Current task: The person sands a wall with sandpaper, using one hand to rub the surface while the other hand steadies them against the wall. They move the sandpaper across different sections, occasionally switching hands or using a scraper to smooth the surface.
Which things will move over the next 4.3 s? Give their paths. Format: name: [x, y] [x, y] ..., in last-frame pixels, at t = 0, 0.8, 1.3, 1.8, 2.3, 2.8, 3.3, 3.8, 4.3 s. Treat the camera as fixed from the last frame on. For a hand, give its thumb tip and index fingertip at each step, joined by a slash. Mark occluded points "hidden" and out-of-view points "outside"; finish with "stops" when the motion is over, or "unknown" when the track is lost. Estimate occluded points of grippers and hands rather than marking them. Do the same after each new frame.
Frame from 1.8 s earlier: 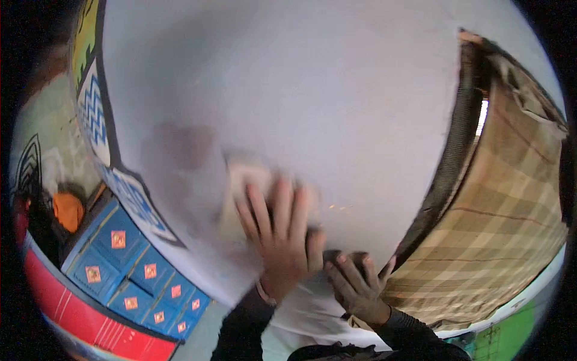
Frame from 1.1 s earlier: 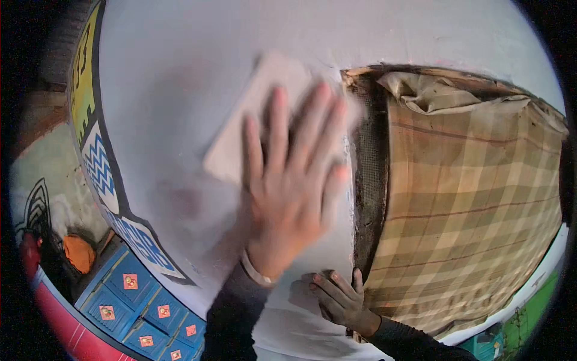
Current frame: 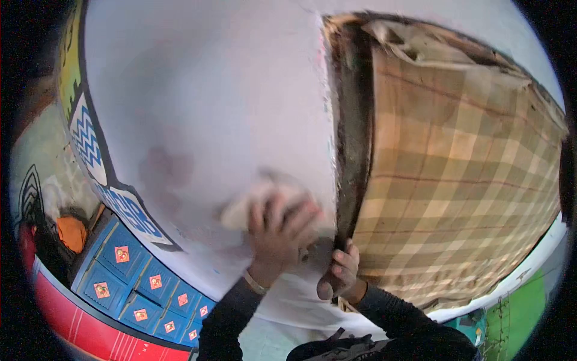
beige sandpaper sheet: [270, 208] [278, 157] [293, 245] [315, 273] [317, 275] [305, 254] [302, 235] [300, 236] [268, 175]
left hand: [313, 228]/[317, 201] [333, 195]/[329, 146] [338, 251]/[328, 232] [346, 279]/[342, 268] [345, 277]/[344, 264] [342, 258]/[327, 237] [345, 247]/[332, 224] [344, 255]/[331, 232] [331, 204]/[313, 165]
right hand: [321, 273]/[332, 259] [344, 295]/[365, 264] [317, 254]/[325, 211] [338, 217]/[316, 192] [352, 227]/[322, 217] [361, 225]/[327, 220] [373, 235]/[350, 202] [367, 235]/[342, 216] [366, 223]/[352, 183]

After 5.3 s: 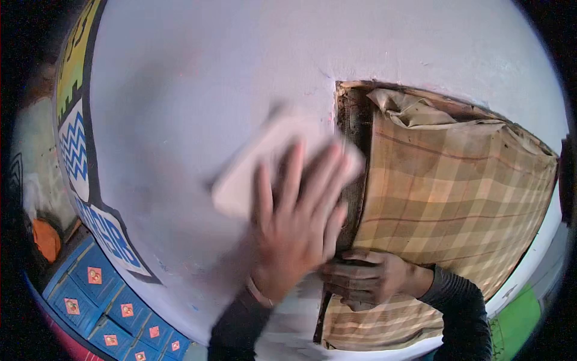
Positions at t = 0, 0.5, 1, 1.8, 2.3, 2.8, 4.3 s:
beige sandpaper sheet: [287, 170] [283, 67] [274, 163] [262, 194] [261, 197] [193, 100] [299, 177]
left hand: [340, 204]/[337, 156] [371, 106]/[351, 39] [350, 196]/[334, 140] [302, 214]/[310, 181] [301, 221]/[295, 179] [243, 127]/[236, 83] [317, 219]/[318, 163]
right hand: [349, 297]/[331, 284] [351, 298]/[332, 285] [351, 291]/[338, 282] [340, 298]/[320, 286] [341, 295]/[321, 281] [345, 297]/[327, 282] [336, 282]/[312, 254]

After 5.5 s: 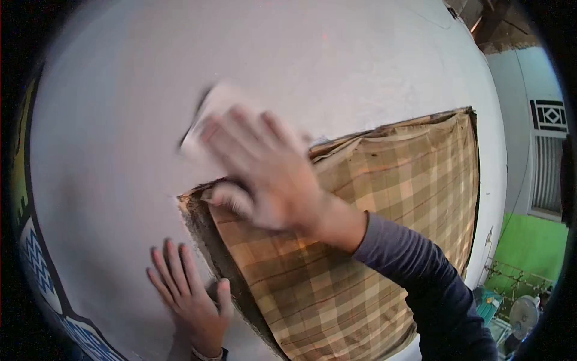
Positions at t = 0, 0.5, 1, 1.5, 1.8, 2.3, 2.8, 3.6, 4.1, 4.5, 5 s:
beige sandpaper sheet: [233, 128] [290, 123] [353, 99] [361, 111] [389, 110] [271, 144] [283, 121] [214, 169] [374, 93] [398, 92] [384, 101]
left hand: [226, 276]/[182, 245] [239, 211]/[193, 161] [259, 213]/[219, 162] [273, 213]/[238, 162] [276, 229]/[238, 178] [248, 226]/[201, 174] [242, 243]/[196, 192] [221, 231]/[160, 171] [263, 214]/[204, 142] [313, 183]/[266, 113] unknown
right hand: [220, 198]/[206, 137] [262, 180]/[280, 114] [335, 132]/[350, 88] [342, 151]/[358, 106] [354, 140]/[389, 105] [238, 220]/[255, 138] [237, 179]/[265, 113] [199, 222]/[199, 158] [334, 107]/[355, 71] [374, 109]/[391, 79] [377, 133]/[382, 87]

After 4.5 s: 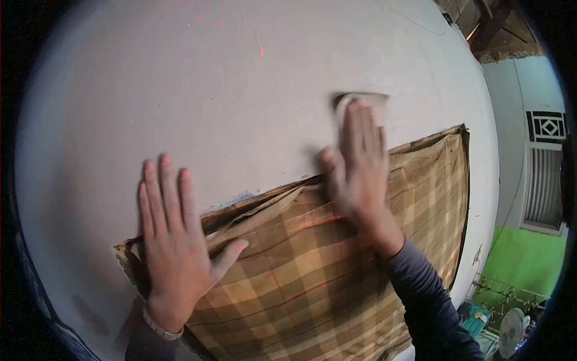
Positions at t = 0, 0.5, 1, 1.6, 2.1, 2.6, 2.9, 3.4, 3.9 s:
beige sandpaper sheet: [361, 122] [338, 137] [419, 113] [420, 105] [377, 119] [260, 158] [215, 181] [242, 103] [118, 203]
right hand: [323, 147]/[355, 103] [322, 183]/[338, 117] [398, 125]/[414, 101] [409, 131]/[413, 98] [343, 175]/[367, 117] [241, 223]/[241, 157] [213, 246]/[192, 192] [199, 139]/[219, 85] [121, 252]/[107, 201]

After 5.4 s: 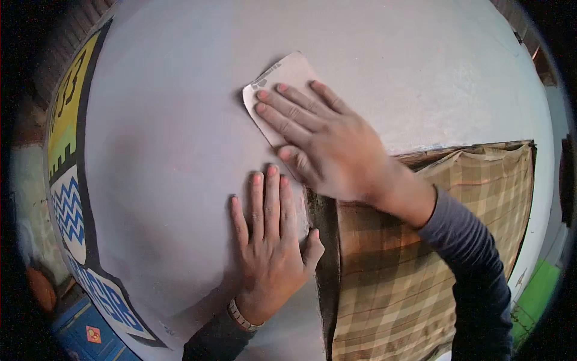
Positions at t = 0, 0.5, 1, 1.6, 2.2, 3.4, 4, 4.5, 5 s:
beige sandpaper sheet: [287, 99] [327, 35] [323, 39] [326, 38] [290, 62] [261, 20] [232, 33] hidden hidden
right hand: [286, 143]/[266, 98] [305, 69]/[317, 29] [302, 102]/[297, 55] [319, 83]/[316, 42] [303, 98]/[290, 64] [274, 33]/[260, 15] [246, 29]/[232, 12] outside outside

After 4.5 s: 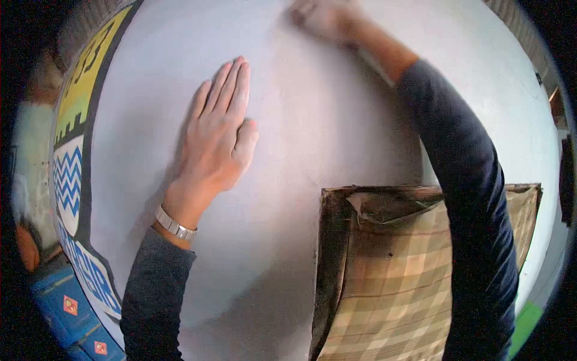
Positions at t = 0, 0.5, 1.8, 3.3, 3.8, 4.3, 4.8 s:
beige sandpaper sheet: hidden hidden hidden [290, 29] [290, 191] [290, 314] [291, 360]
left hand: [243, 114]/[237, 60] [254, 137]/[247, 79] [323, 189]/[302, 101] [278, 130]/[245, 71] unknown
right hand: outside outside [294, 14]/outside [299, 71]/[275, 38] unknown

